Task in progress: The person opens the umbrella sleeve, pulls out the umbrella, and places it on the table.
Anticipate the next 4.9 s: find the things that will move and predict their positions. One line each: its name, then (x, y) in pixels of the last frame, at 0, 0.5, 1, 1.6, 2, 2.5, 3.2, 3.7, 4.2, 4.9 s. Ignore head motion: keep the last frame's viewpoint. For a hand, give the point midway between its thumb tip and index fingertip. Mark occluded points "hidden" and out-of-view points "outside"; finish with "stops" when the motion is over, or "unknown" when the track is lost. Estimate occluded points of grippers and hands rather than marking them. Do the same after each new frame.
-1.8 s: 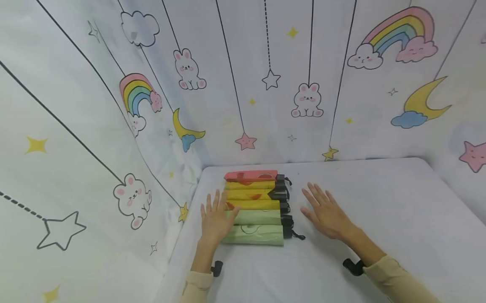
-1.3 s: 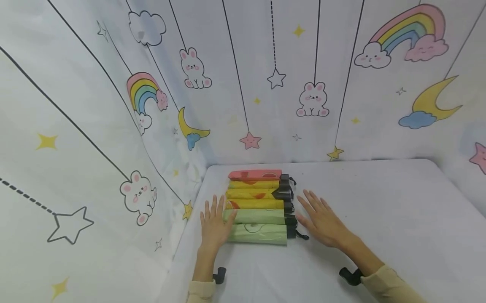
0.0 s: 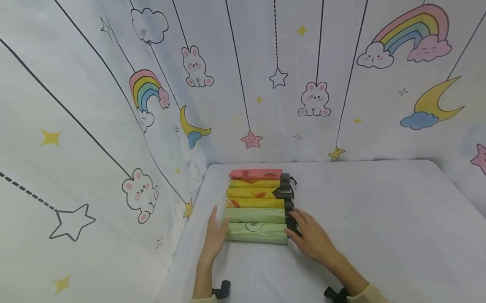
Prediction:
left hand: (223, 213) (219, 217) (221, 224) (219, 229) stops
right hand: (290, 221) (293, 226) (295, 230) (294, 231) (293, 232) (292, 233) (291, 230) (293, 229) (296, 228) (300, 229)

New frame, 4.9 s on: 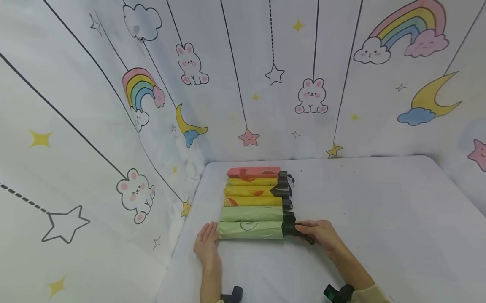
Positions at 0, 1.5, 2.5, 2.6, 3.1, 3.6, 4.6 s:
black and green folded umbrella: (290, 229) (295, 230) (299, 230) (300, 230) (302, 231) (303, 232) (307, 233)
right hand: (298, 227) (308, 227) (318, 227) (319, 227) (321, 228) (325, 228) (333, 231)

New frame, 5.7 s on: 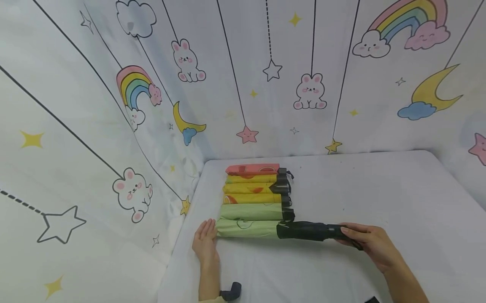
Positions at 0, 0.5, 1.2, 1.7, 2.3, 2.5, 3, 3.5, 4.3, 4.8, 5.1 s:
black and green folded umbrella: (311, 231) (315, 232) (321, 235) (327, 238) (335, 239) (339, 240) (341, 244) (336, 247) stops
right hand: (343, 230) (349, 230) (361, 235) (372, 239) (384, 239) (386, 241) (387, 243) (380, 247) (380, 247) (389, 236) (378, 226)

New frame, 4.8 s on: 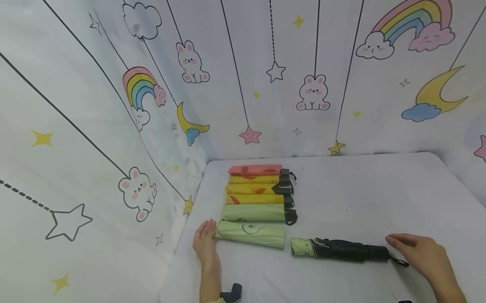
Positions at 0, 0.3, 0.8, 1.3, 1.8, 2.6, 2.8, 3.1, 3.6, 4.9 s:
left hand: (210, 225) (211, 222) (210, 216) (214, 213) (217, 210) (220, 208) (222, 208) (223, 211) (223, 212) (219, 212)
right hand: (393, 237) (381, 228) (359, 216) (336, 209) (314, 209) (297, 212) (295, 213) (294, 215) (293, 216) (288, 208)

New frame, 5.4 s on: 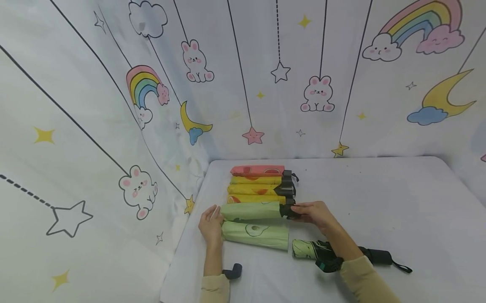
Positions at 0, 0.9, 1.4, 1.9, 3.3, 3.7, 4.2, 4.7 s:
black and green folded umbrella: (287, 210) (291, 210) (293, 211) (294, 211) (299, 211) (302, 211) stops
right hand: (293, 208) (299, 208) (302, 209) (306, 208) (317, 209) (320, 209) (323, 210) (327, 209)

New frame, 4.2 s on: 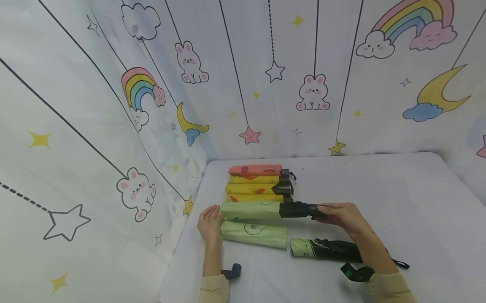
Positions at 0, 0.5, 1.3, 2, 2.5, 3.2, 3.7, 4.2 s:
black and green folded umbrella: (301, 210) (302, 210) (305, 210) (308, 209) (313, 209) (319, 210) (322, 210) (326, 210)
right hand: (320, 208) (324, 207) (329, 208) (337, 208) (344, 209) (357, 211) (363, 212) (369, 214)

